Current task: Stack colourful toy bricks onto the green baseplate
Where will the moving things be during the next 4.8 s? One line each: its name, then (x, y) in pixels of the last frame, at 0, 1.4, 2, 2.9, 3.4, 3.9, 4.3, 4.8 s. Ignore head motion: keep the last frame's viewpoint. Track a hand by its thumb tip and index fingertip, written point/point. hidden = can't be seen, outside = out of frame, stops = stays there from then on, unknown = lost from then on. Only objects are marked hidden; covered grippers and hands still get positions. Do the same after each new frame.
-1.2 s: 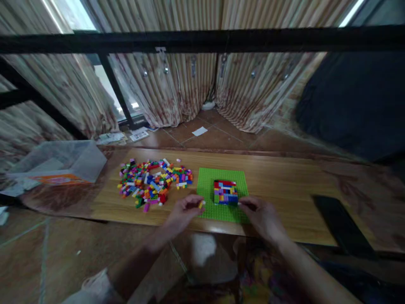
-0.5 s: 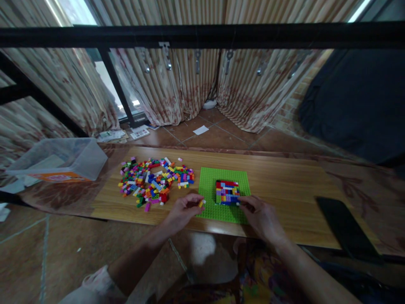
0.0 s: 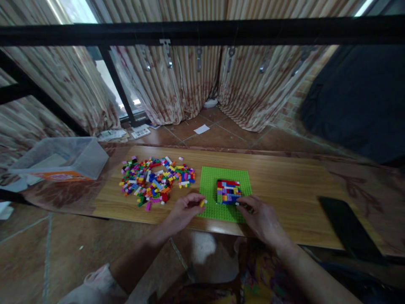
yellow brick: (202, 203) (202, 204) (202, 205) (215, 206) (221, 209) (197, 197) stops
small white brick: (206, 201) (206, 202) (206, 203) (219, 204) (223, 208) (246, 202) (237, 202) (237, 203)
left hand: (206, 209)/(206, 201) (207, 209)/(206, 202) (207, 209)/(206, 202) (218, 214)/(220, 202) (227, 218)/(227, 214) (198, 202)/(200, 197) stops
right hand: (239, 205)/(235, 203) (243, 203)/(240, 205) (241, 202)/(240, 206) (232, 209)/(227, 200) (226, 214)/(217, 216) (249, 202)/(245, 204) (239, 203)/(235, 206) (240, 203)/(238, 208)

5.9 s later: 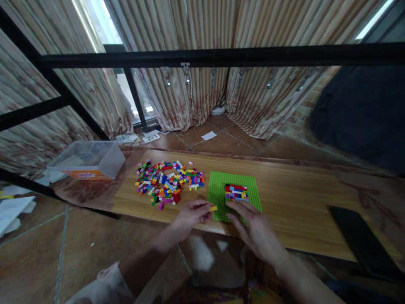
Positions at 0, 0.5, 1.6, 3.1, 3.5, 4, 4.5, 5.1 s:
yellow brick: (213, 209) (242, 211) (239, 206) stops
left hand: (213, 207)/(213, 208) (221, 213)/(224, 211) (231, 220)/(237, 206) (189, 195)/(192, 191) (188, 192)/(190, 189) (194, 191)/(196, 188) (200, 183)/(202, 180) (205, 183)/(205, 183)
right hand: (231, 216)/(224, 205) (246, 212)/(242, 213) (243, 205)/(242, 204) (262, 208)/(260, 213) stops

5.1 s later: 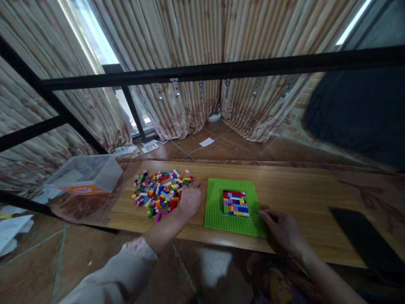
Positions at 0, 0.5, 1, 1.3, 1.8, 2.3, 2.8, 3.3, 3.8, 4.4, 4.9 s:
small purple brick: hidden hidden hidden hidden (213, 205) (232, 207) (233, 207) (232, 206) (233, 205) (227, 207) (227, 207)
left hand: (202, 191)/(202, 191) (204, 199)/(206, 199) (192, 205)/(195, 198) (201, 203)/(203, 201) (211, 208)/(218, 210) (233, 213)/(238, 214) (233, 212)/(238, 212) (233, 212)/(236, 213) (232, 213)/(234, 216) (200, 200)/(205, 199) (206, 203)/(210, 203)

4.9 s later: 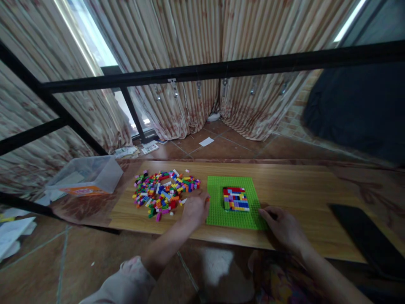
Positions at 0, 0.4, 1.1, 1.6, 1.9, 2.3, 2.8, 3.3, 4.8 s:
green baseplate with brick structure: (234, 202) (234, 202) (234, 202) (234, 202) (234, 202) (234, 202) (234, 202) (234, 202) (231, 210)
small orange brick: (208, 198) (228, 210) (232, 206) (232, 207) (233, 206) (232, 206) (232, 205) (231, 202) hidden
left hand: (206, 202)/(210, 202) (225, 213)/(229, 212) (231, 209)/(235, 202) (231, 208)/(236, 201) (231, 209)/(236, 203) (230, 208)/(234, 205) (229, 208)/(231, 212) (229, 213)/(232, 207) (119, 196)/(119, 194)
right hand: (261, 210)/(260, 217) (261, 210)/(260, 218) (261, 209)/(260, 217) (261, 209)/(259, 217) (261, 210)/(259, 216) (261, 210)/(259, 217) (261, 210)/(260, 217) (262, 212)/(260, 218) (239, 213)/(235, 190)

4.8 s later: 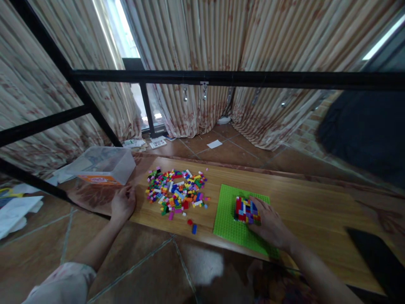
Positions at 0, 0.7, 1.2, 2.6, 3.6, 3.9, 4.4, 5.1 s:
light blue brick: hidden hidden hidden hidden (224, 199) (248, 197) (239, 194) (234, 195)
left hand: (133, 189)/(132, 187) (200, 217)/(200, 198) (189, 202)/(189, 188) (148, 190)/(151, 181) stops
right hand: (252, 223)/(249, 199) (265, 225)/(267, 203) (260, 227)/(259, 207) (188, 180)/(186, 177) (221, 198)/(220, 197) (247, 194)/(244, 195) (241, 193)/(238, 194) (238, 195)/(235, 196)

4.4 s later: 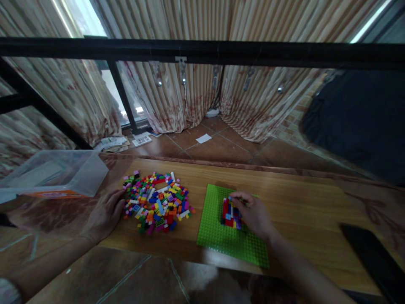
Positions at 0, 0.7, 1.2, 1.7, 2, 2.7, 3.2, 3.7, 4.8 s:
small pink brick: hidden (193, 210) (193, 210) (193, 210) (190, 211) (233, 201) (238, 201) (229, 208) (207, 235)
left hand: (124, 201)/(127, 191) (125, 201)/(127, 191) (125, 202)/(128, 192) (124, 202)/(127, 193) (124, 202)/(127, 194) (123, 202)/(127, 194) (122, 202)/(126, 194) (120, 203)/(122, 203) (210, 245)/(210, 251)
right hand: (233, 198)/(229, 198) (229, 200)/(226, 201) (228, 199)/(225, 200) (209, 208)/(204, 206) (193, 214)/(190, 213) (234, 201)/(230, 199) (239, 201)/(235, 199) (230, 208)/(227, 206) (209, 238)/(203, 233)

